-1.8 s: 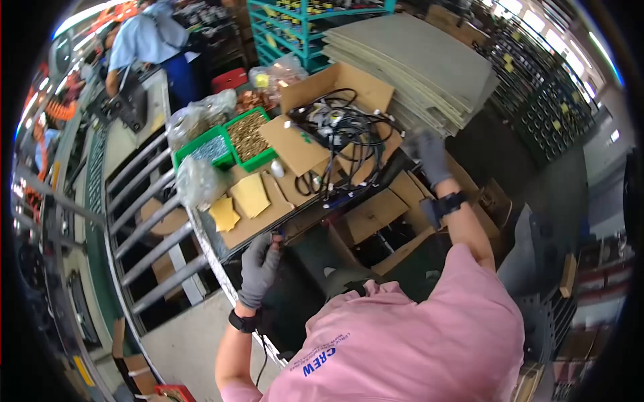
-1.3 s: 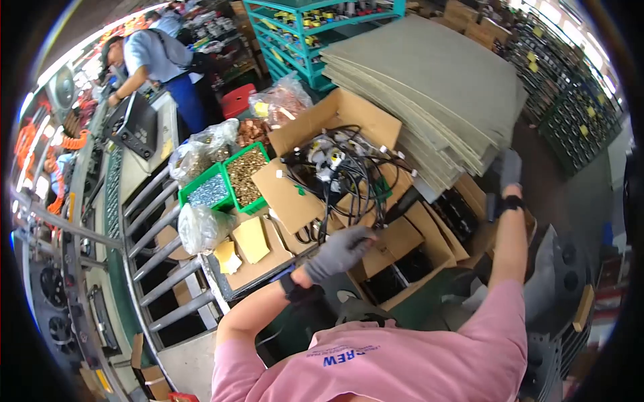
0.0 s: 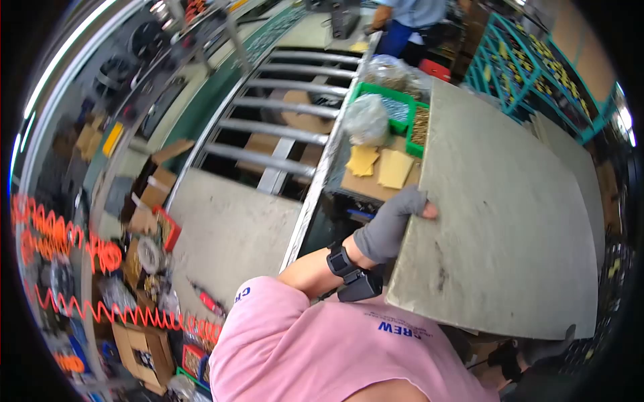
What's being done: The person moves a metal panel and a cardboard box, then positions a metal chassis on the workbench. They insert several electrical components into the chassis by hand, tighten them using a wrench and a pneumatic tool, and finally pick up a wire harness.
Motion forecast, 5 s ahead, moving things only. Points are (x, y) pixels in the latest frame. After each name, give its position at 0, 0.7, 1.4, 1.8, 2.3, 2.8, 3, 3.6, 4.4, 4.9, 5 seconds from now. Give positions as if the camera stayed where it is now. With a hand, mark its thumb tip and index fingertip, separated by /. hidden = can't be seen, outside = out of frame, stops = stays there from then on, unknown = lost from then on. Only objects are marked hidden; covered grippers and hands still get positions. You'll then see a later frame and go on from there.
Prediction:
flat grey-green metal panel: (498, 216) (306, 133) (281, 128) stops
left hand: (423, 211)/(436, 198) (232, 200)/(245, 190) (248, 232)/(251, 228) (290, 365)/(286, 362) (384, 400)/(383, 400) (411, 392)/(410, 392) (427, 393)/(426, 393) (465, 400)/(463, 400) outside outside outside
right hand: (574, 326)/(572, 307) (381, 77)/(379, 74) (311, 110)/(311, 111) (220, 329)/(216, 333) outside outside outside outside outside outside outside

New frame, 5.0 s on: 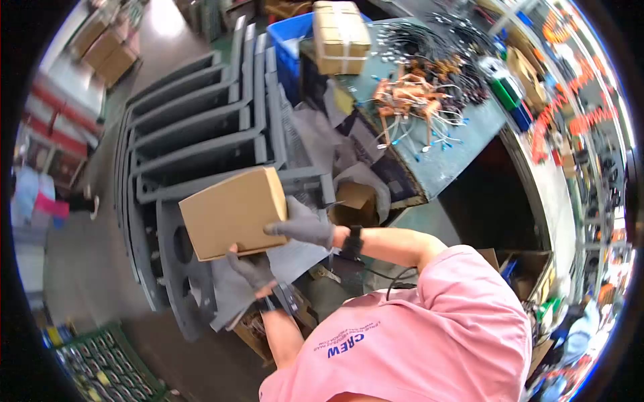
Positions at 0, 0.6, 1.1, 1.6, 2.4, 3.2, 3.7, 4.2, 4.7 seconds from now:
small closed cardboard box: (233, 213) (495, 165) (520, 142) (525, 113) (478, 38) (440, 37) (447, 35) stops
dark grey L-shaped metal chassis: (181, 216) (181, 216) (181, 216) (181, 216) (181, 216) (181, 216) (181, 216) (181, 216) (243, 184)
left hand: (230, 245)/(234, 230) (482, 150)/(477, 149) (468, 159)/(464, 146) (469, 156)/(469, 144) (467, 147)/(460, 138) (469, 144)/(464, 134) (471, 139)/(466, 129) (483, 169)/(482, 167) (334, 232)/(346, 216)
right hand: (269, 228)/(275, 206) (515, 172)/(500, 162) (531, 154)/(521, 148) (536, 123)/(527, 119) (485, 39)/(479, 38) (447, 34)/(442, 33) (452, 36)/(446, 30) (361, 177)/(348, 165) (309, 212)/(306, 202)

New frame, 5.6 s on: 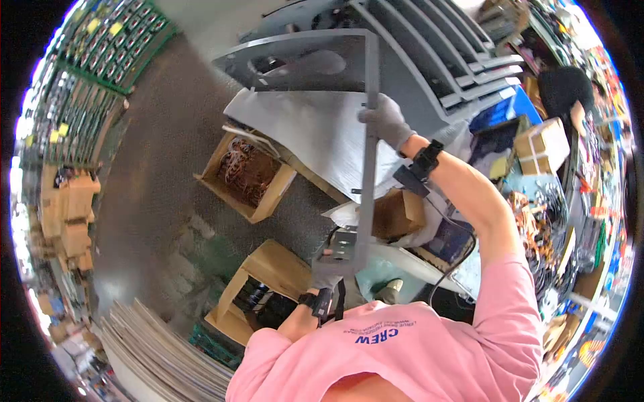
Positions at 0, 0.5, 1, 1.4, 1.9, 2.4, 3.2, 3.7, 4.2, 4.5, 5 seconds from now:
dark grey L-shaped metal chassis: (368, 141) (464, 150) (575, 357) (495, 395) outside outside (418, 401) stops
left hand: (321, 249)/(329, 246) (339, 272)/(347, 275) (535, 348)/(534, 340) (524, 395)/(533, 385) outside outside outside outside (499, 399)/(495, 401) (502, 391)/(500, 393) (493, 399)/(495, 398)
right hand: (359, 115)/(367, 108) (548, 269)/(556, 240) unknown

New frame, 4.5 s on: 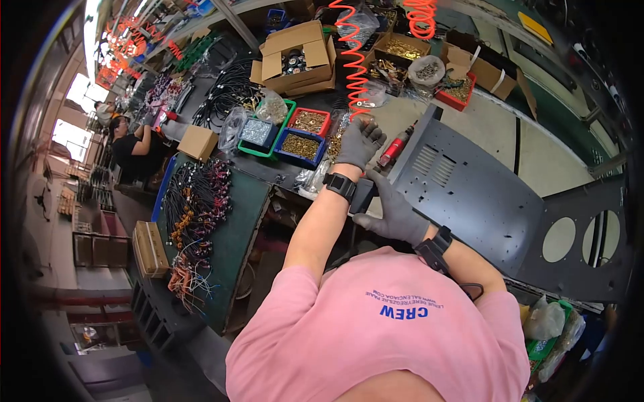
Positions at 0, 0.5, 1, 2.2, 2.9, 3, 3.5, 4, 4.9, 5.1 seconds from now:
black round connector with brass core: hidden hidden hidden hidden (302, 50) (302, 50) (302, 50) (318, 50) (363, 56) (402, 96)
left hand: (361, 119)/(367, 121) (384, 130)/(382, 122) (402, 159)/(397, 156) (310, 143)/(307, 137) (273, 67)/(273, 64) (254, 63)/(254, 60) (262, 73)/(256, 66) (296, 55)/(299, 53) (297, 58)/(303, 56) (298, 58)/(304, 55)
right hand: (357, 222)/(369, 171) (354, 215)/(368, 164) (379, 224)/(387, 181) (373, 160)/(376, 166) (301, 73)/(301, 71) (306, 63)/(307, 59) (323, 58)/(330, 47) (299, 53)/(309, 48) (381, 52)/(361, 57) (417, 100)/(403, 96)

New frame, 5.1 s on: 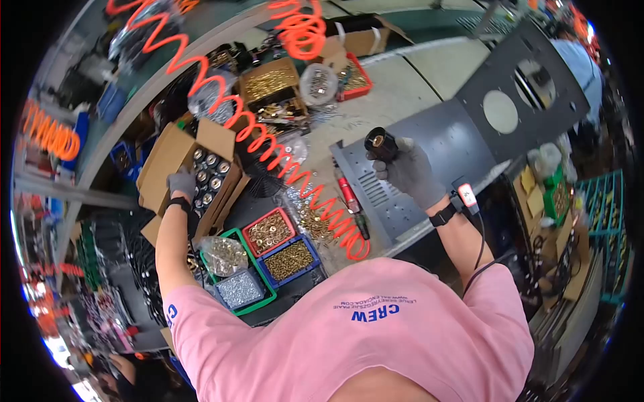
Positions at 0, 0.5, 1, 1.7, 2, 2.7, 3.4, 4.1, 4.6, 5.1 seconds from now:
black round connector with brass core: (380, 143) (451, 191) (451, 184) (431, 174) (414, 175) (410, 181) (411, 191) (396, 188) (398, 169) (376, 168)
black round connector with brass core: hidden (250, 146) (424, 176) stops
left hand: (187, 182)/(189, 172) (255, 153)/(244, 139) (391, 190)/(378, 167) (406, 180)/(401, 172) (413, 174)/(415, 171) (411, 185)/(407, 183) (407, 190)/(408, 195) (394, 194)/(397, 196) (360, 188)/(364, 187) (347, 166)/(351, 167)
right hand: (401, 136)/(374, 140) (461, 191)/(448, 188) (466, 181)/(448, 180) (435, 191)/(431, 164) (423, 186)/(419, 168) (428, 183)/(424, 176) (415, 198)/(413, 180) (402, 196)/(399, 179) (397, 176)/(392, 167) (378, 174)/(374, 162)

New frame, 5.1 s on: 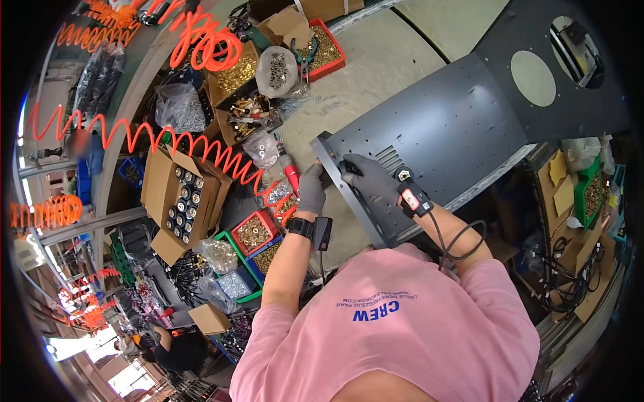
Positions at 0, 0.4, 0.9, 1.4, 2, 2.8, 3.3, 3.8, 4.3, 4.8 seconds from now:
black round connector with brass core: (347, 167) (346, 165) (331, 147) (332, 150) (332, 150) (332, 151) (333, 153) stops
black round connector with brass core: (404, 176) (404, 176) hidden hidden hidden hidden hidden (403, 174) (368, 191) (360, 191)
left hand: (318, 163)/(326, 161) (320, 158)/(329, 158) (332, 156)/(331, 168) (332, 157)/(330, 168) (332, 157)/(329, 168) (332, 157)/(329, 166) (332, 156)/(328, 165) (320, 156)/(307, 158) (367, 205)/(359, 190) (360, 200)/(352, 183)
right hand: (347, 177)/(346, 158) (345, 178)/(342, 160) (335, 158)/(328, 143) (339, 150)/(332, 146) (345, 151)/(335, 141) (337, 141)/(342, 146) (349, 143)/(344, 139) (401, 187)/(400, 160) (386, 165)/(362, 175) (377, 171)/(355, 174)

